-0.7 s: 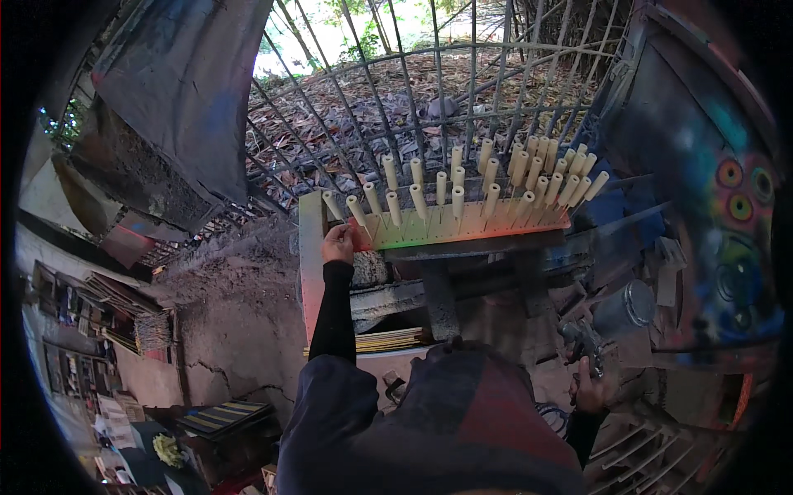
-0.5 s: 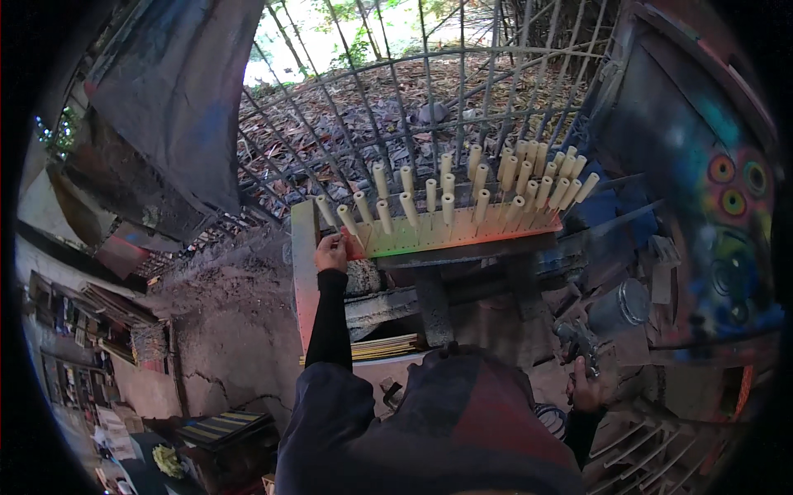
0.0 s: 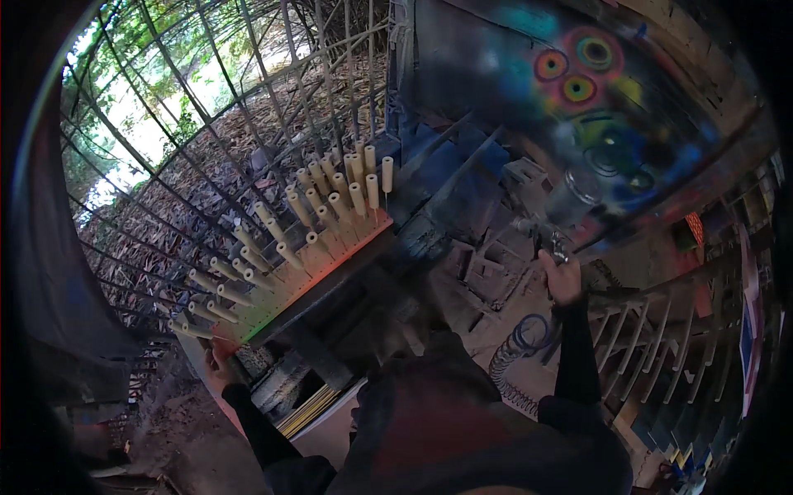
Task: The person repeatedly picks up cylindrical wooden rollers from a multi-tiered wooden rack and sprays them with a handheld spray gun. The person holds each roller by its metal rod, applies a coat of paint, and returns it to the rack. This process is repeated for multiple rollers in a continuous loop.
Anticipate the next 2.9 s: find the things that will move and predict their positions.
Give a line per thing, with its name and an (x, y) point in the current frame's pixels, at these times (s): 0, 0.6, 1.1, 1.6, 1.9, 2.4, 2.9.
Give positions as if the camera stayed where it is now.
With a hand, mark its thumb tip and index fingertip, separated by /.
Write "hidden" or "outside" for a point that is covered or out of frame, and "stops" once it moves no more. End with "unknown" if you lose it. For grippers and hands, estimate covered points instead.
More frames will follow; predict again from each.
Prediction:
metal spray gun with paint cup: (558, 229) (542, 168) (532, 164) (528, 166) (528, 168) hidden hidden
left hand: (215, 350)/(213, 348) (378, 423)/(374, 421) (378, 410)/(379, 412) (383, 402)/(386, 405) (351, 408)/(354, 408) (235, 376)/(235, 373) (233, 343)/(235, 337)
right hand: (542, 254)/(542, 257) (536, 180)/(534, 186) (531, 175)/(530, 180) (526, 180)/(532, 180) (529, 181)/(541, 176) (446, 196)/(442, 193) (396, 190)/(393, 194)

